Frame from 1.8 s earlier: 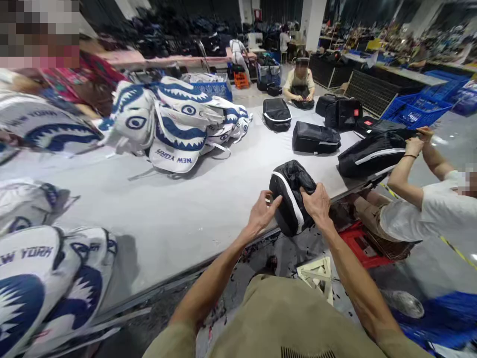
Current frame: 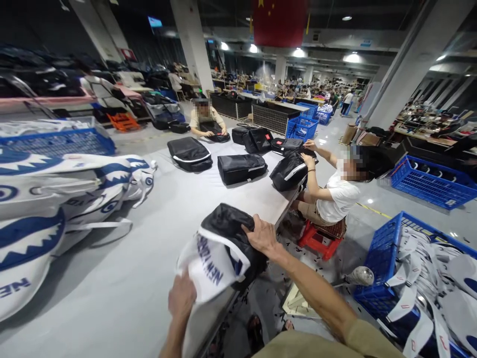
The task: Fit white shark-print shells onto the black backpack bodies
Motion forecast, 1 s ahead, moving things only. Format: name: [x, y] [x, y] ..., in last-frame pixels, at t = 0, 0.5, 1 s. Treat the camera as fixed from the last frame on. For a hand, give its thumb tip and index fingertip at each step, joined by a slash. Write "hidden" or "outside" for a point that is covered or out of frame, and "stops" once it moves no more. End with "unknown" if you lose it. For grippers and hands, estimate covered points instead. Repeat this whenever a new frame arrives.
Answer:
white shark-print backpack with black lining: [222, 251] [228, 268] [252, 257]
left hand: [192, 277]/[197, 269] [203, 298]/[210, 273] [242, 283]/[248, 282]
right hand: [242, 227]/[251, 225] [236, 226]/[235, 212] [258, 246]/[259, 226]

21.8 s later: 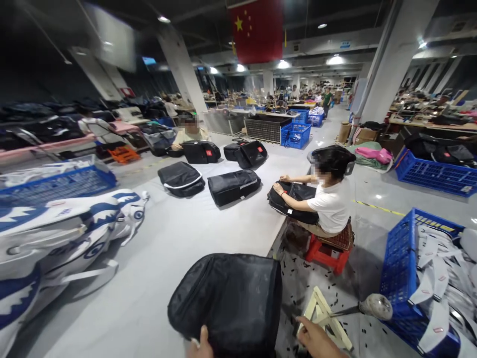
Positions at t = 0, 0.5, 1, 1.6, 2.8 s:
white shark-print backpack with black lining: hidden [211, 294] [208, 300] [207, 304] [214, 295]
right hand: [300, 336]/[291, 322] [287, 276]/[282, 265] [208, 278]/[217, 253] [213, 276]/[225, 257] [215, 254]/[225, 244]

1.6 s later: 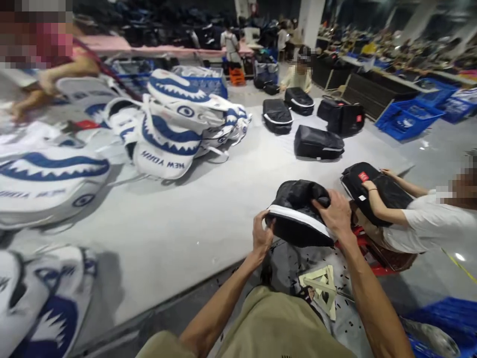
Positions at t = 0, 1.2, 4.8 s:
white shark-print backpack with black lining: [300, 213] [299, 210] [419, 336]
left hand: [272, 219]/[267, 212] [285, 256]/[297, 249] [467, 303]/[425, 285]
right hand: [313, 198]/[322, 192] [313, 185]/[321, 183] outside

